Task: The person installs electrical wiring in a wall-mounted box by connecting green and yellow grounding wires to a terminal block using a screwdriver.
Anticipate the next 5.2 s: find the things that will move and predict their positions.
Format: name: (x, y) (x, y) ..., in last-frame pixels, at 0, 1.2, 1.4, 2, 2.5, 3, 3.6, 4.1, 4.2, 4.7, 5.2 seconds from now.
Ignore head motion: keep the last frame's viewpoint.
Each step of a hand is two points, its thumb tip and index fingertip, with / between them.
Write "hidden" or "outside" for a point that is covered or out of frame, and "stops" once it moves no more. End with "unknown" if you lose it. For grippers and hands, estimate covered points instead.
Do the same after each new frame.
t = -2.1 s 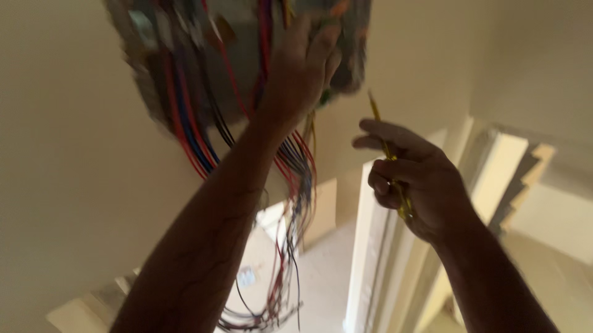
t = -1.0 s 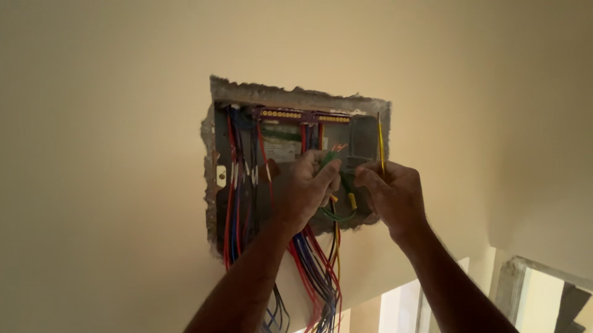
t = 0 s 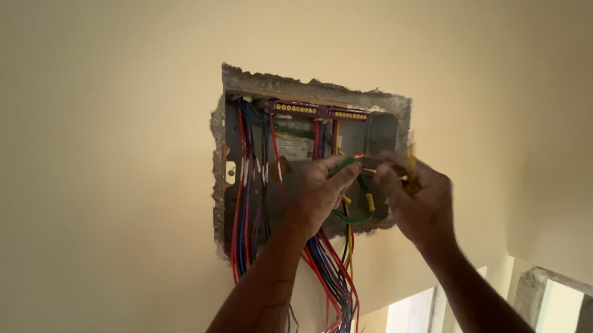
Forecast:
yellow screwdriver: (411, 171) (400, 164) (389, 179) (398, 162) (370, 194) (393, 171) (396, 168) (368, 193) (393, 178) (363, 195) (402, 175)
right hand: (387, 175)/(386, 161) (370, 173)/(368, 186) (369, 179)/(381, 172) (373, 166)/(371, 187) (375, 187)/(370, 172) (377, 170)/(376, 182) (371, 175)/(367, 184) (370, 177)/(375, 177) (378, 179)/(367, 189) (365, 188)/(361, 170) (369, 177)/(366, 176)

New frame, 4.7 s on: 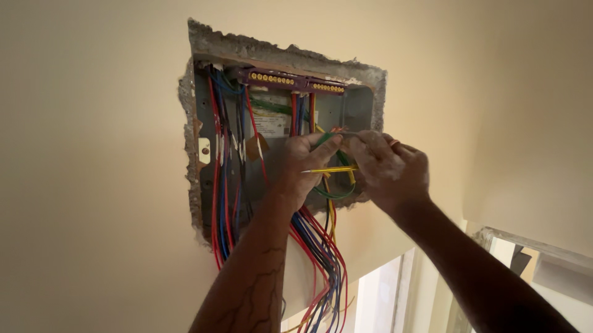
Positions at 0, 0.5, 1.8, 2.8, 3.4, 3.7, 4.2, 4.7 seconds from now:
yellow screwdriver: (348, 168) (387, 146) (387, 142) (376, 127) (377, 96) (391, 118) (401, 123) (390, 106)
left hand: (340, 137)/(344, 145) (341, 140)/(343, 145) (343, 137)/(344, 143) (331, 132)/(331, 142) (343, 139)/(342, 139) (333, 126)/(336, 129) (328, 125)/(332, 131) (325, 123)/(328, 124)
right hand: (350, 162)/(345, 142) (353, 150)/(349, 150) (350, 145)/(346, 141) (345, 127)/(341, 131) (355, 105)/(360, 126) (365, 136)/(377, 140) (388, 137)/(401, 123) (374, 116)/(388, 103)

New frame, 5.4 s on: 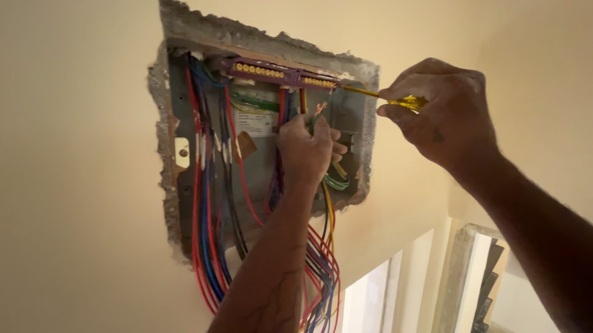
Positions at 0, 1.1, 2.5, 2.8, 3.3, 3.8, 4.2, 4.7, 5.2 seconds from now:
yellow screwdriver: (389, 96) (395, 75) (396, 77) (393, 80) (393, 83) (392, 79) (390, 84) (379, 99) (393, 76)
left hand: (323, 118)/(325, 119) (328, 118)/(332, 124) (329, 117)/(340, 122) (328, 115)/(337, 119) stops
right hand: (380, 110)/(386, 92) (383, 70)/(400, 69) (383, 82)/(399, 76) (392, 90)/(407, 81) (388, 91)/(403, 90) (381, 87)/(400, 76) (378, 94)/(401, 74) (372, 105)/(415, 121) (387, 93)/(403, 75)

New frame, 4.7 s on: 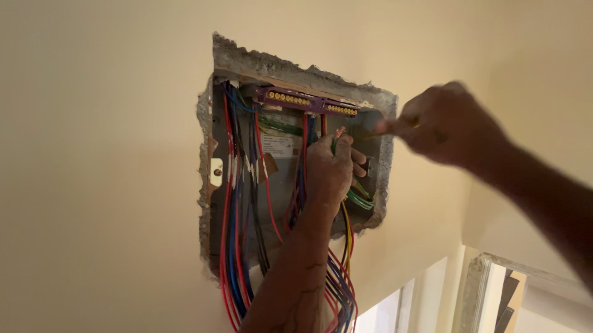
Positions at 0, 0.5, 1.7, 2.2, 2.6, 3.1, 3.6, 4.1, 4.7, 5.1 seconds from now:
yellow screwdriver: (397, 127) (412, 107) (413, 107) (410, 112) (407, 113) (403, 114) (405, 117) (407, 127) (398, 143) (432, 131)
bundle of green grounding wires: (349, 176) (350, 175) (351, 175) (354, 176) (355, 177) (357, 177) (357, 187) (374, 182) (378, 168) (377, 164)
left hand: (346, 138)/(353, 140) (348, 138)/(355, 140) (350, 138)/(356, 140) (352, 138)/(359, 138) (353, 139)/(360, 140) (355, 137)/(361, 139) (346, 140)/(341, 141) (380, 130)/(389, 144) (364, 126)/(390, 126) (371, 139)/(380, 140)
right hand: (390, 132)/(431, 148) (406, 122)/(421, 106) (402, 120)/(423, 102) (406, 130)/(423, 109) (412, 113)/(433, 135) (413, 118)/(448, 126) (414, 123)/(414, 101) (406, 138)/(430, 151) (375, 165)/(376, 165) (396, 147)/(398, 142)

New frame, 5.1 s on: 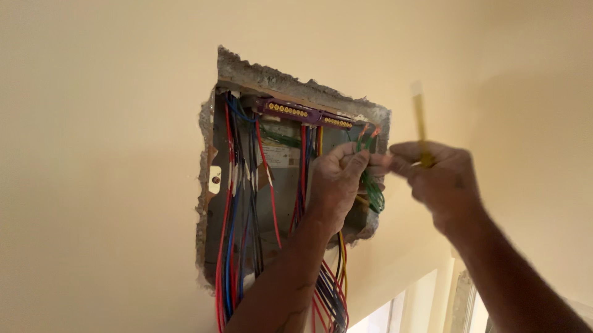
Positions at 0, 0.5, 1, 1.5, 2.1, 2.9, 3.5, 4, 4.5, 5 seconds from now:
yellow screwdriver: (424, 146) (410, 135) (406, 133) (407, 133) (407, 141) (387, 155) (386, 155) (410, 137) (379, 177) (412, 144)
bundle of green grounding wires: (370, 176) (368, 171) (368, 175) (365, 176) (360, 175) (354, 183) (353, 179) (354, 174) (353, 172) (354, 177)
right hand: (389, 160)/(391, 154) (384, 142)/(378, 146) (376, 143)/(374, 145) (375, 144)/(373, 150) (374, 148)/(372, 151) (388, 154)/(379, 140) (382, 158)/(377, 140) (382, 148)/(383, 161) (376, 162)/(377, 148) (376, 152)/(380, 172)

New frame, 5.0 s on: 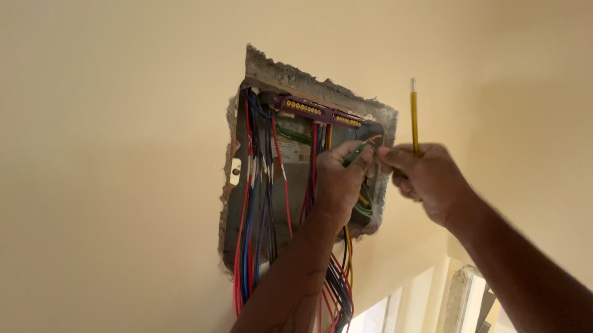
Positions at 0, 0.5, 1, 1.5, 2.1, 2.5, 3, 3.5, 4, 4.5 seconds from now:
yellow screwdriver: (415, 143) (382, 181) (407, 172) (422, 145) (402, 181) (424, 158) (393, 177) (409, 147) (389, 147) (375, 136)
left hand: (373, 151)/(380, 155) (369, 151)/(376, 152) (374, 151)/(379, 149) (378, 152)/(384, 151) (376, 152)/(382, 152) (375, 152)/(382, 152) (371, 148)/(376, 149) (368, 146)/(375, 149) (361, 144)/(367, 147) (362, 147)/(366, 148)
right hand: (381, 150)/(384, 170) (386, 162)/(390, 153) (394, 168)/(400, 151) (392, 155)/(384, 164) (405, 162)/(390, 153) (387, 161)/(391, 170) (396, 148)/(390, 142) (382, 151)/(381, 157) (378, 149)/(375, 147) (370, 141)/(376, 144)

